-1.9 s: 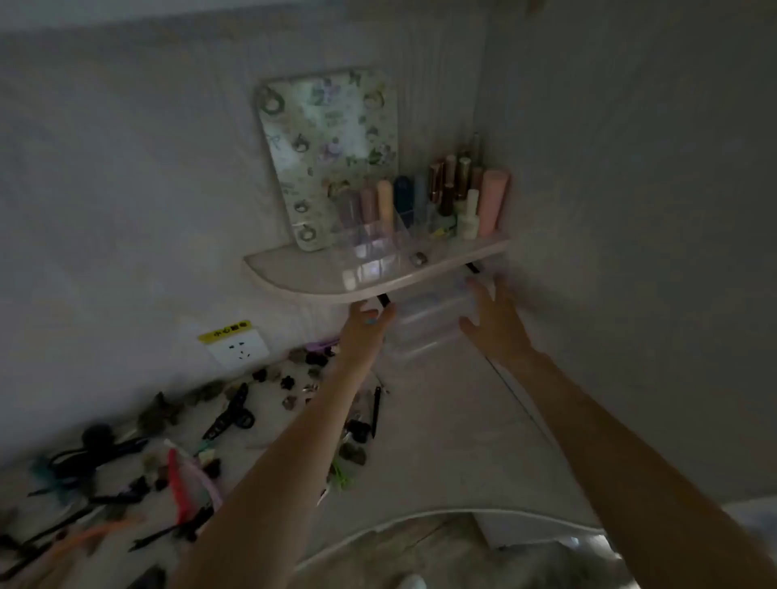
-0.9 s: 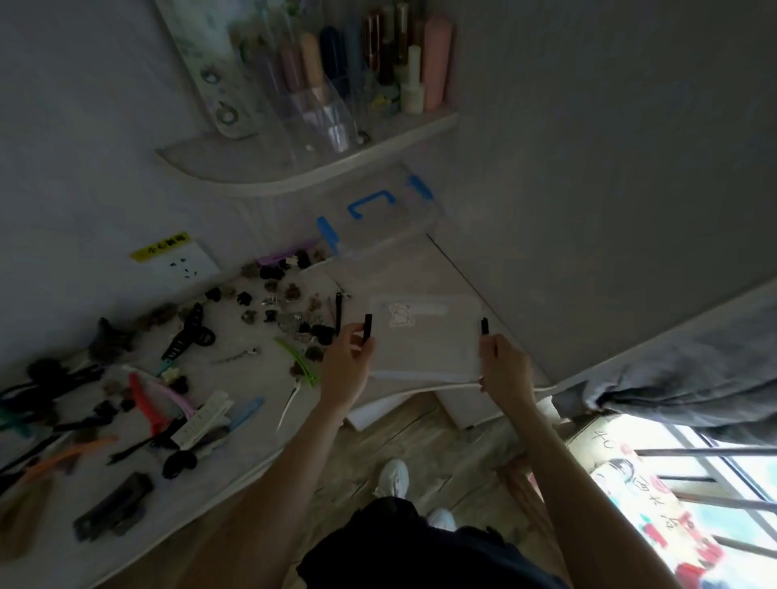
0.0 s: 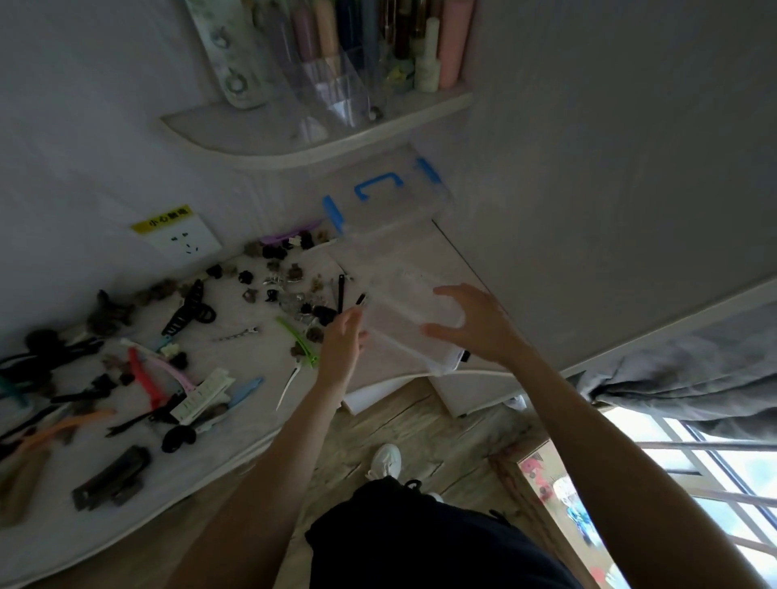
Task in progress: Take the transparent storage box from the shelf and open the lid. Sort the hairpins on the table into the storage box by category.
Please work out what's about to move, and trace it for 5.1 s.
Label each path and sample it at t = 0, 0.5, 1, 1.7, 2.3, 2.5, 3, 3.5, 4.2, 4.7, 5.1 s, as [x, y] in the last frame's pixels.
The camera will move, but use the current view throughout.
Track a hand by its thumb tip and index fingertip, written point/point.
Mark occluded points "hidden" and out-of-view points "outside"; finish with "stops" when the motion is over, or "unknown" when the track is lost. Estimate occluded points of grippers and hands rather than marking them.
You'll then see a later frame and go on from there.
clear storage box with black latches: [410, 328] [459, 318] [468, 319] stops
clear lid with white label: [422, 310] [493, 299] hidden hidden hidden hidden hidden hidden [497, 304] stops
clear storage box with blue latches: [385, 204] [385, 204] [385, 204] [383, 236] [376, 239] [381, 237] [370, 235] [384, 236] [392, 244] stops
clear lid with blue handle: [380, 191] [380, 191] [380, 191] [386, 228] [381, 226] [387, 215] [450, 190] stops
cream rectangular claw clip: [203, 396] [203, 396] [203, 396] [203, 396] [203, 396] [203, 396] [203, 396] [203, 396] [203, 396] [203, 396] [166, 395]
gray rectangular claw clip: [112, 479] [112, 479] [112, 479] [112, 479] [112, 479] [112, 479] [112, 479] [112, 479] [112, 479] [112, 479] [105, 411]
long red hair clip: [146, 379] [146, 379] [146, 379] [146, 379] [146, 379] [146, 379] [146, 379] [146, 379] [146, 379] [146, 379] [125, 364]
long green hair clip: [299, 341] [299, 341] [299, 341] [299, 341] [299, 341] [299, 341] [299, 341] [299, 341] [299, 341] [276, 329] [254, 343]
long light pink hair clip: [171, 370] [171, 370] [171, 370] [171, 370] [171, 370] [171, 370] [171, 370] [171, 370] [171, 370] [171, 370] [151, 363]
left hand: [361, 309]/[357, 306] [420, 296]/[407, 274] [342, 237]/[324, 234] [329, 240]/[337, 247] [315, 243]/[325, 248] [325, 238]/[334, 243] [327, 250]/[313, 245] [342, 247]/[324, 235] [221, 401]/[207, 382] [217, 440]/[147, 419] [195, 412]/[139, 387]
right hand: [418, 327]/[431, 287] [534, 296]/[519, 268] [419, 251]/[407, 222] [425, 230]/[431, 208] [402, 274]/[389, 251] [414, 243]/[405, 233] [464, 220]/[481, 194] [465, 240]/[465, 210] [321, 360]/[308, 343] [280, 332]/[301, 298] [195, 345]/[205, 327]

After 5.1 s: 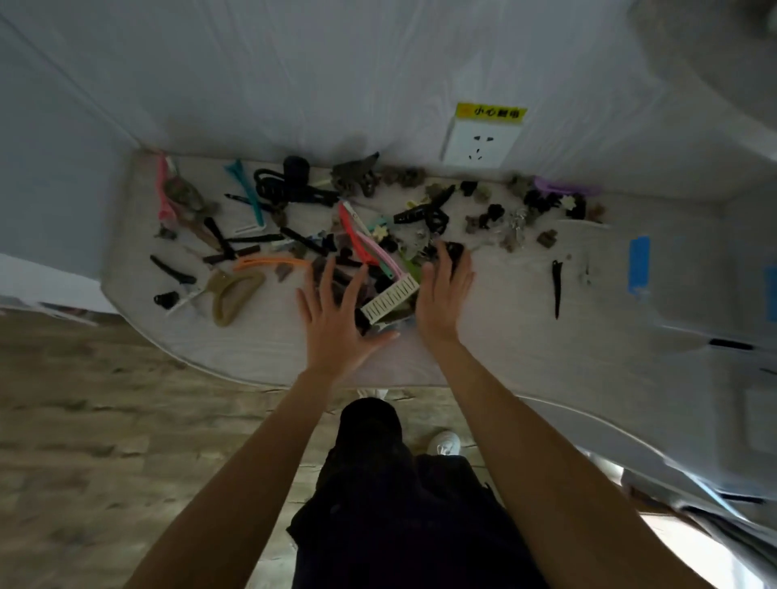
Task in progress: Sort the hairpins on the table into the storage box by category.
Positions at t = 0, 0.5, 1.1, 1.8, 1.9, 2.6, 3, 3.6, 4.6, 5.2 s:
tan curved claw clip: [234, 295] [234, 295] [234, 295] [234, 295] [234, 295] [234, 295] [244, 285] [260, 266] [648, 288] [617, 293]
cream rectangular claw clip: [390, 299] [365, 289] [362, 286] [359, 283] [357, 284] [360, 292] [360, 292] [397, 249] [743, 290] [641, 284]
gray rectangular claw clip: [334, 279] [309, 268] stops
long red hair clip: [356, 238] [334, 230] stops
long green hair clip: [485, 295] [450, 296] [407, 297] [401, 288] [400, 287] [394, 277] stops
long light pink hair clip: [379, 251] [357, 242] stops
slim black hair clip: [557, 288] hidden hidden [433, 292] [428, 292] stops
long purple hair clip: [563, 187] [563, 187] [563, 187] [546, 187] [523, 186] [463, 191] stops
left hand: [401, 327]/[360, 269] [450, 356]/[445, 303] [419, 306]/[414, 255] [454, 286]/[455, 228] [445, 274]/[446, 221] [350, 262]/[340, 232] [254, 275]/[243, 243] [273, 277]/[243, 257] [696, 282]/[655, 263] [636, 274]/[637, 241]
right hand: [428, 262]/[434, 243] [526, 286]/[539, 264] [528, 234]/[551, 218] [545, 201]/[566, 186] [525, 201]/[542, 188] [426, 267]/[436, 241] [366, 303]/[341, 282] [384, 256]/[406, 238] [756, 279]/outside [679, 297]/[677, 307]

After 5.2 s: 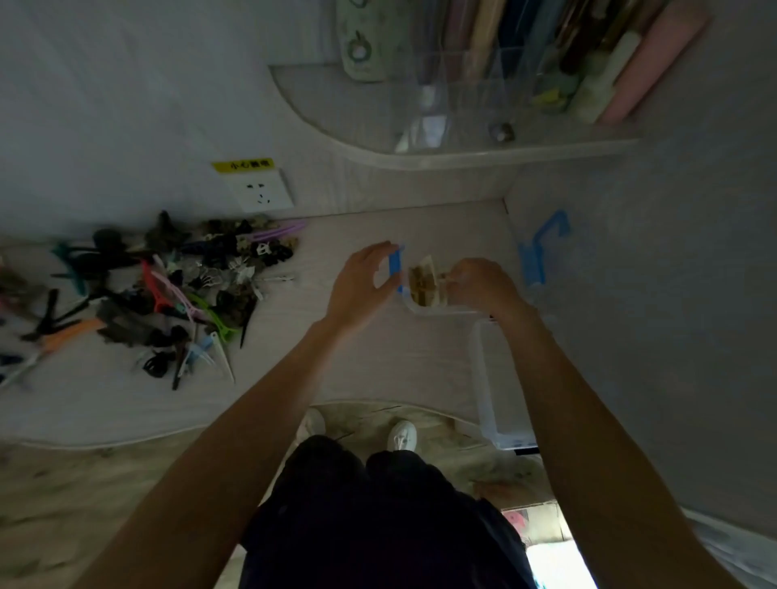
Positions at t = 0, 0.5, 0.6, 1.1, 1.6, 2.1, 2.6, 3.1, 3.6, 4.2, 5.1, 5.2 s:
gray-brown long claw clip: [164, 231] [164, 231] [164, 231] [164, 230] [133, 205] [163, 253] [145, 245] [466, 259] [466, 268] [465, 278] stops
black long claw clip: [211, 247] [211, 247] [211, 247] [198, 228] [182, 204] [233, 284] [252, 254] [512, 252] [481, 266] [490, 279] stops
gray rectangular claw clip: [128, 324] [128, 324] [128, 324] [128, 324] [128, 324] [128, 324] [128, 324] [128, 324] [128, 324] [128, 324] [113, 331] [76, 325]
left hand: [398, 272]/[396, 244] [159, 290]/[159, 275] [120, 301]/[117, 282] [145, 239]/[146, 210] [108, 212]/[113, 195] [170, 283]/[177, 255] [158, 264]/[148, 238] [474, 281]/[467, 253] [442, 273]/[448, 256] [232, 297]/[235, 284] [110, 349]/[96, 320] [84, 343]/[61, 317]
right hand: [447, 284]/[456, 293] [247, 282]/[238, 273] [207, 269]/[199, 254] [209, 274]/[196, 237] [172, 213]/[184, 182] [215, 290]/[226, 263] [248, 257]/[256, 242] [509, 252]/[523, 242] [483, 265]/[494, 264] [294, 296]/[283, 285] [176, 320]/[167, 299] [176, 307]/[168, 289]

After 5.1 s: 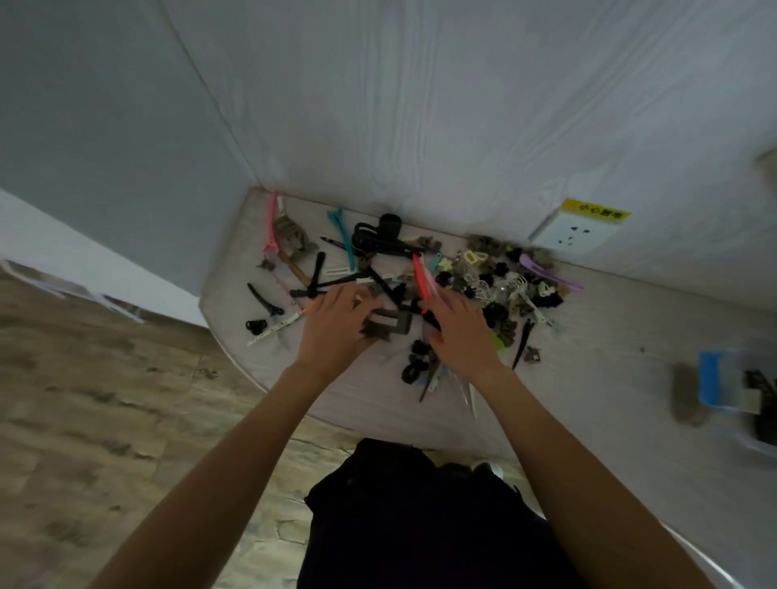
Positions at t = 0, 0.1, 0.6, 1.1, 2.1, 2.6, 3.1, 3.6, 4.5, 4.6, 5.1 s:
gray rectangular claw clip: [386, 322] [362, 306] [322, 292] [523, 302] hidden hidden hidden hidden hidden hidden hidden
large black looped claw clip: [382, 237] [382, 237] [379, 231] [664, 356] outside [764, 382] [762, 391] stops
olive wavy claw clip: [293, 237] [293, 237] [293, 237] [293, 237] [293, 237] [293, 237] [293, 237] [290, 238] [383, 254] [390, 249] [571, 293]
silver metal claw clip: [488, 289] [488, 289] [488, 289] [488, 289] [488, 289] [488, 289] [488, 289] [488, 289] [475, 261] [491, 251] [713, 376]
long red hair clip: [421, 277] [424, 281] [443, 321] stops
left hand: [375, 337]/[376, 306] [362, 325]/[352, 294] [339, 297]/[314, 281] [528, 325]/[510, 298] outside [738, 386]/[740, 345] [614, 327]/[615, 307] [308, 269]/[277, 234] [380, 266]/[374, 237] [396, 261]/[384, 234] [572, 321]/[570, 297]
right hand: [433, 329]/[425, 302] [440, 316]/[433, 294] [382, 249]/[396, 206] [632, 360]/[679, 363] outside outside [685, 357]/[657, 342] [424, 318]/[417, 285] [462, 281]/[487, 250] [475, 274]/[501, 242] [697, 331]/[695, 324]

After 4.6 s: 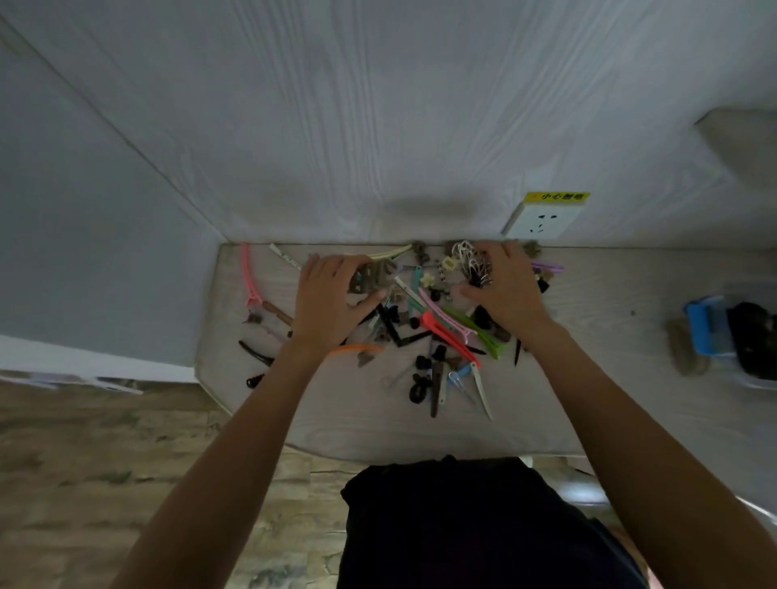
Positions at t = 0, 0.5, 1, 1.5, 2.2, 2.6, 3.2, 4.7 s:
large black looped claw clip: [753, 330] [753, 330] hidden hidden [743, 322] [737, 319] stops
olive wavy claw clip: [371, 277] [553, 282] outside [774, 346] [763, 357] [757, 364] stops
silver metal claw clip: [469, 261] [673, 331] outside outside [771, 327] outside stops
slim black hair clip: [520, 338] [520, 338] [520, 338] [520, 338] [520, 338] [522, 333] [525, 326] [540, 344]
slim brown hair clip: [436, 389] [436, 389] [436, 389] [436, 389] [436, 389] [436, 389] hidden [419, 376]
left hand: [380, 289]/[361, 264] [560, 309]/[553, 286] outside [776, 347]/[776, 311] outside/[763, 351] [585, 361]/[564, 335] [461, 361]/[427, 322] [414, 390]/[405, 381]
right hand: [459, 283]/[476, 245] [679, 294]/[676, 286] outside outside outside/[773, 322] [657, 366]/[644, 332] [529, 339]/[527, 314] [568, 321]/[558, 295]

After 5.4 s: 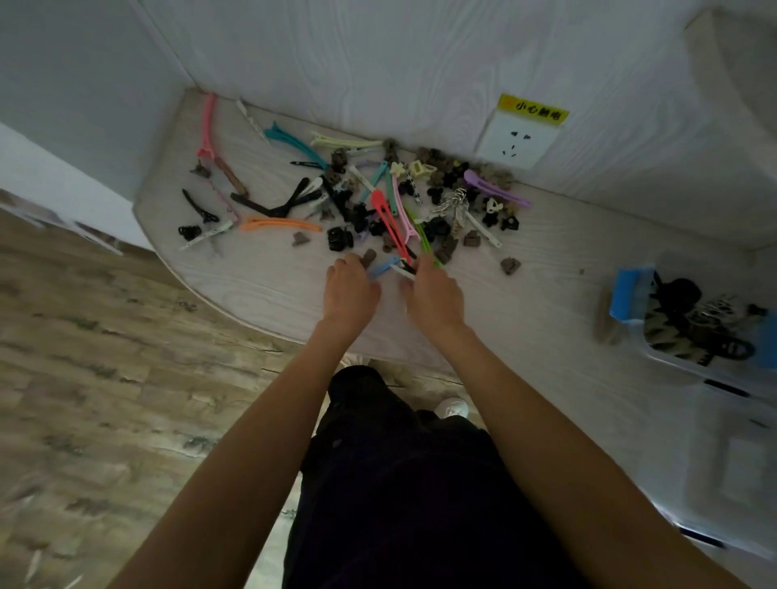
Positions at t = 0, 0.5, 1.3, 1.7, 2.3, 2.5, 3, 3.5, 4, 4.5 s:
long red hair clip: [390, 223] [390, 223] [396, 237] [384, 235] [479, 249] [598, 352] [739, 475] [771, 505] [749, 469] [749, 469]
long green hair clip: [421, 238] [422, 231] [427, 212] [400, 217] [533, 260] [709, 406] [682, 422] [690, 434] [697, 446] [697, 446]
long light pink hair clip: [404, 213] [404, 213] [403, 210] [398, 197] hidden hidden hidden hidden hidden hidden
light blue hair clip: [384, 267] [387, 259] [382, 208] [367, 214] [430, 249] [537, 341] [673, 434] [741, 457] [740, 484] [740, 513]
slim white hair clip: [403, 272] [427, 233] [446, 226] [412, 212] hidden hidden hidden hidden hidden hidden
slim black hair clip: [409, 266] [432, 226] [443, 235] [480, 255] [553, 294] [737, 466] hidden hidden hidden hidden
slim brown hair clip: [368, 259] [384, 252] [383, 199] [395, 216] [417, 247] [526, 329] [661, 414] hidden hidden hidden
left hand: [371, 282]/[357, 270] [365, 264]/[363, 257] [382, 215]/[385, 191] [372, 218]/[370, 197] [439, 257]/[423, 257] [549, 351]/[527, 344] [674, 437]/[659, 416] [735, 449]/[747, 435] [738, 448]/[759, 455] [488, 327]/[497, 319]
right hand: [404, 275]/[418, 264] [422, 238]/[438, 236] [428, 233]/[443, 237] [407, 221]/[423, 226] [518, 282]/[526, 314] [691, 434]/[693, 474] [710, 459]/[721, 468] [764, 554]/outside [740, 522]/[749, 500] [576, 396]/[561, 376]

